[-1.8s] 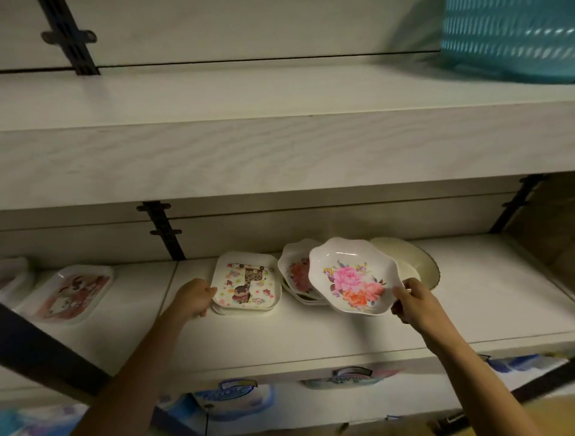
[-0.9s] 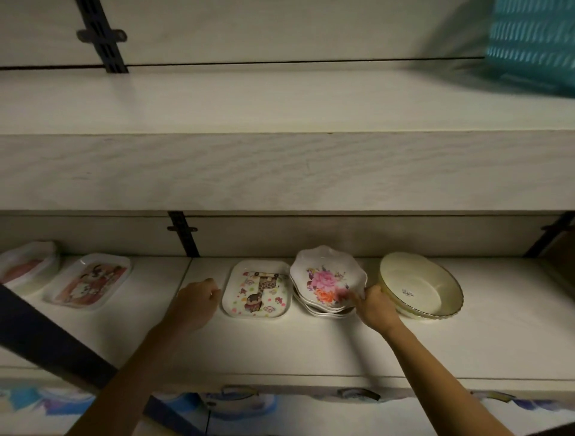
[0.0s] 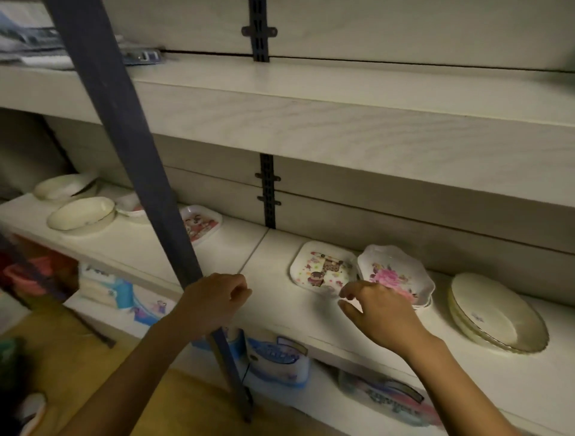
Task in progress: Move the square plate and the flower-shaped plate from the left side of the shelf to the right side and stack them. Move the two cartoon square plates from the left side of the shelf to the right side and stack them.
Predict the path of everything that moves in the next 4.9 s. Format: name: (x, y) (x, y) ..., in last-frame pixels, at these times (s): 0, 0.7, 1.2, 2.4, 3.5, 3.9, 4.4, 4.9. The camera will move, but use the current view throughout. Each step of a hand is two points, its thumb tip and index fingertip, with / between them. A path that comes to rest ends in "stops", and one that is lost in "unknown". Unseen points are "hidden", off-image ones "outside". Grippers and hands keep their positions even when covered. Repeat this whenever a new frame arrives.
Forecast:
square plate with pink cartoon dogs: (198, 224) (198, 224) (198, 224) (189, 225) (139, 239) (119, 251) (73, 285) (119, 397)
square Happy Easter owl plate: hidden hidden hidden hidden (179, 226) (138, 217) (87, 233) (90, 296)
left hand: (251, 284)/(243, 294) (52, 306)/(43, 315) (37, 266)/(33, 273) (119, 216)/(110, 219) (158, 226)/(169, 222) (122, 213)/(126, 215) (80, 223)/(75, 224) (72, 280)/(79, 283)
right hand: (337, 293)/(335, 286) (148, 312)/(163, 307) (115, 269)/(129, 266) (197, 237)/(206, 240) (152, 263)/(130, 268) (129, 276)/(113, 288) (92, 326)/(56, 335) outside

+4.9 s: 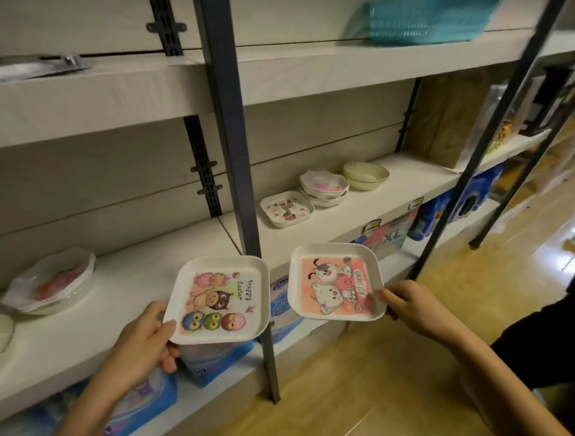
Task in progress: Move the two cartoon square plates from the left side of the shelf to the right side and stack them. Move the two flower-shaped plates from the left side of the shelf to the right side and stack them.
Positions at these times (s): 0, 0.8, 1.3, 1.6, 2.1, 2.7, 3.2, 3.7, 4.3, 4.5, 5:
square plate with pink cartoon dogs: (336, 282) (375, 225) (331, 185) (305, 192) (298, 197) (315, 188) hidden hidden hidden hidden hidden
square Happy Easter owl plate: (218, 300) (292, 267) (284, 241) (282, 233) (279, 231) (277, 209) (282, 210) (285, 206) stops
left hand: (172, 320)/(181, 317) (274, 271)/(276, 268) (275, 242)/(274, 244) (280, 240)/(282, 239) (279, 238)/(280, 240) (271, 211)/(273, 211) (277, 208)/(268, 214) (295, 211)/(298, 217) (247, 277)/(251, 285) (207, 317)/(210, 330) (67, 390)/(68, 404)
right hand: (375, 289)/(379, 313) (396, 230)/(401, 246) (345, 188)/(352, 198) (318, 190)/(322, 199) (315, 203)/(314, 202) (344, 187)/(345, 194) (357, 185)/(356, 192) (339, 191)/(331, 193) (296, 225)/(282, 227) (263, 253)/(251, 256) (158, 293)/(149, 290)

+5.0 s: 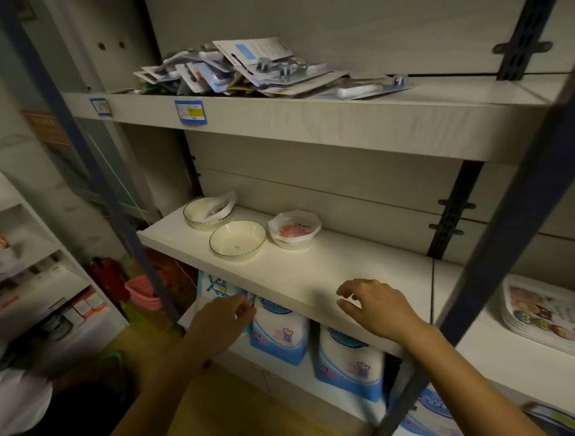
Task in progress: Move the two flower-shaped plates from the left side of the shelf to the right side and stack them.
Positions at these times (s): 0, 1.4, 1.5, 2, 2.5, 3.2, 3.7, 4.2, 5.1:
flower-shaped floral plate: (295, 227) (290, 223) (293, 221) (311, 221) (321, 234) (323, 242) (348, 296) outside outside
flower-shaped floral plate: hidden hidden (235, 188) (235, 188) (253, 191) (261, 193) (276, 223) (369, 377) outside
left hand: (255, 305)/(251, 313) (241, 214)/(237, 221) (244, 213)/(238, 220) (272, 217)/(264, 224) (272, 221)/(268, 221) (273, 202)/(266, 212) (281, 224)/(280, 237) (340, 326)/(325, 343) (507, 360)/(510, 392)
right hand: (336, 294)/(333, 284) (310, 228)/(311, 237) (311, 223)/(318, 232) (340, 240)/(328, 248) (349, 256)/(336, 264) (345, 268)/(337, 281) (384, 342)/(369, 358) outside outside

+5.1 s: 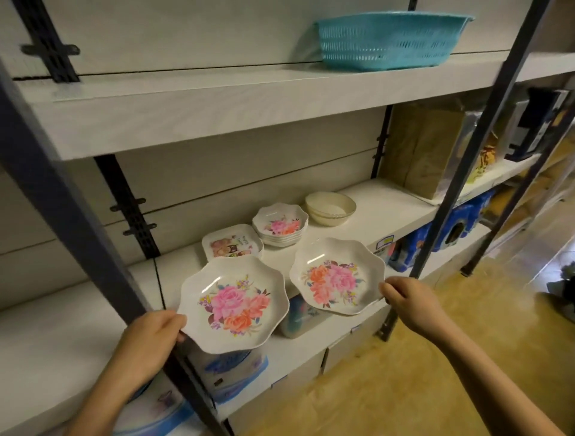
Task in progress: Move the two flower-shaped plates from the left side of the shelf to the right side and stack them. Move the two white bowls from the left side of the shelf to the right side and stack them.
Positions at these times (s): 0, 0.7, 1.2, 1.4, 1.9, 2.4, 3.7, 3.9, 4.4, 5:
flower-shaped floral plate: (337, 276) (298, 207) (287, 213) (298, 206) hidden hidden hidden hidden hidden hidden
flower-shaped floral plate: (234, 304) (248, 229) (252, 218) (264, 213) (276, 218) stops
left hand: (181, 313)/(185, 337) (209, 251)/(222, 261) (224, 235)/(237, 240) (245, 223)/(254, 229) (263, 218)/(264, 230) (262, 224)/(254, 234) outside outside outside outside
right hand: (379, 283)/(388, 304) (323, 204)/(331, 211) (302, 206)/(307, 213) (313, 205)/(328, 208) (334, 199)/(341, 202) (312, 209)/(312, 214) (62, 408)/(72, 397) (10, 409)/(22, 397) outside outside

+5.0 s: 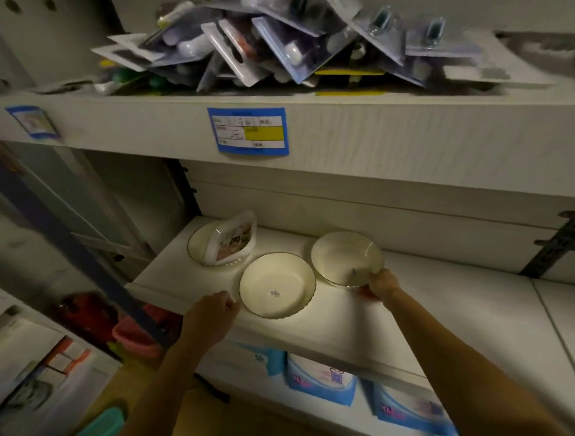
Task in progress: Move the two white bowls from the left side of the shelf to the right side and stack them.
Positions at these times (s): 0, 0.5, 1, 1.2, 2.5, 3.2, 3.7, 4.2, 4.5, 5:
white bowl with dark rim: (347, 259) (371, 279) (433, 337) (486, 375) hidden hidden outside outside outside hidden
white bowl with dark rim: (277, 285) (275, 285) (290, 285) (325, 295) outside outside outside outside outside outside
left hand: (238, 299)/(232, 312) (250, 289)/(245, 296) (254, 297)/(263, 288) (286, 301)/(298, 292) outside outside outside outside outside outside
right hand: (357, 272)/(363, 283) (404, 298)/(400, 302) (480, 380)/(472, 379) (541, 428)/(534, 425) unknown

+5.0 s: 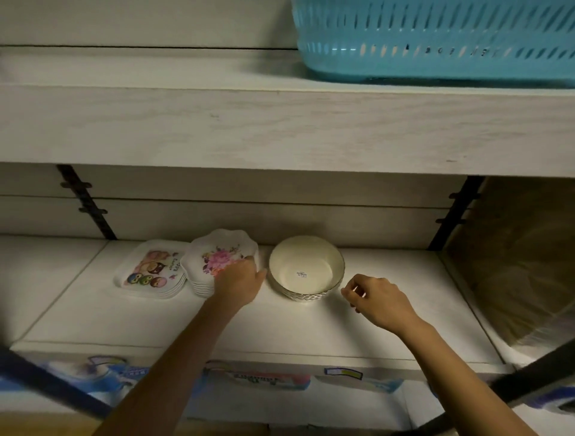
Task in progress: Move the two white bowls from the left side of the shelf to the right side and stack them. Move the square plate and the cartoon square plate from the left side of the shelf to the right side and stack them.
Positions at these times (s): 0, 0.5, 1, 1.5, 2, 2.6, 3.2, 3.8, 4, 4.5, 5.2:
left hand: (264, 263)/(251, 267) (139, 304)/(128, 311) outside outside outside outside outside outside outside outside outside
right hand: (340, 285)/(345, 290) (231, 298)/(233, 294) (9, 371)/(26, 353) outside outside outside outside outside outside outside outside

